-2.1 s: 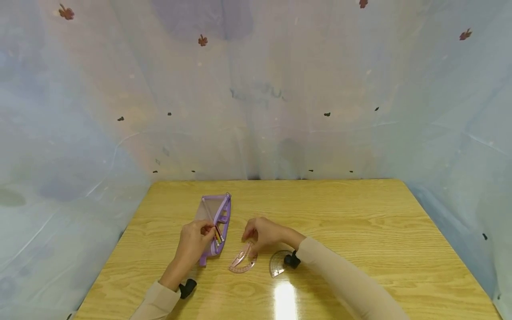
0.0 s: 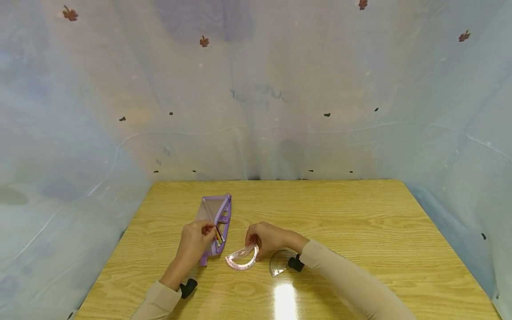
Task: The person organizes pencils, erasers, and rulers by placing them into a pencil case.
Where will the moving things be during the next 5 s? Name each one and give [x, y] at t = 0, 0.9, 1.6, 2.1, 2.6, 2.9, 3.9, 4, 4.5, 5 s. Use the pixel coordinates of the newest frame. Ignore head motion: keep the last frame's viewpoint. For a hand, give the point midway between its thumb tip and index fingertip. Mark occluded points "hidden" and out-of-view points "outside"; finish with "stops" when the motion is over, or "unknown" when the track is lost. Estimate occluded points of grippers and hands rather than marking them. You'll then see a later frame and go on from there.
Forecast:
pink protractor: [243, 258] [243, 258] [244, 257] [244, 249] [240, 239] [238, 237] [227, 232] [226, 232] [223, 232] [221, 231]
right hand: [248, 255] [247, 247] [247, 244] [249, 238] [246, 230] [243, 227] [231, 225] [230, 225] [225, 226] [223, 227]

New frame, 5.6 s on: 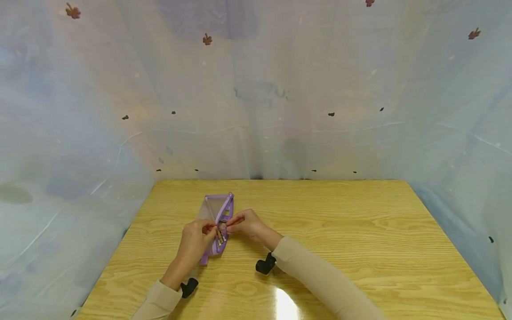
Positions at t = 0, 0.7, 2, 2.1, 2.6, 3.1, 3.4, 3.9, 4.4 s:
right hand: [223, 228] [218, 231] [223, 231] [225, 230] [236, 230] [248, 233] [254, 236] [264, 242] [274, 250]

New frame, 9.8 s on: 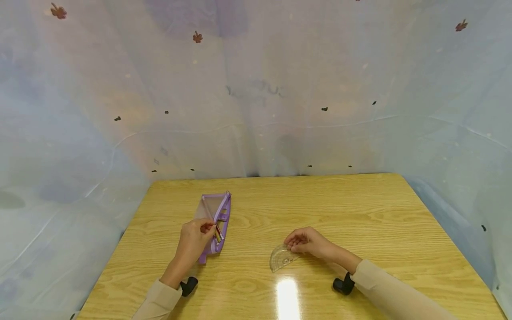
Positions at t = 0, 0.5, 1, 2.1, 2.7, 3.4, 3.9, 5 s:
clear protractor: [282, 258] [282, 258] [279, 255] [272, 244] [266, 237] [261, 232] [257, 229] [243, 225]
right hand: [285, 247] [285, 247] [283, 245] [278, 233] [272, 228] [267, 224] [264, 221] [249, 217]

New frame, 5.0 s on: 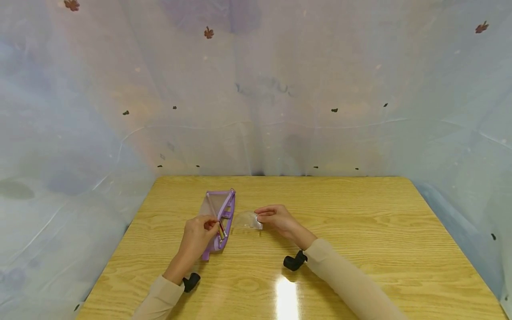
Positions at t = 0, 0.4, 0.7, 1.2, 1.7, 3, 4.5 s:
clear protractor: [247, 223] [242, 222] [237, 225] [232, 226] [230, 227] [226, 226] [223, 226]
right hand: [254, 216] [248, 217] [243, 219] [236, 221] [233, 221] [228, 225] [224, 226]

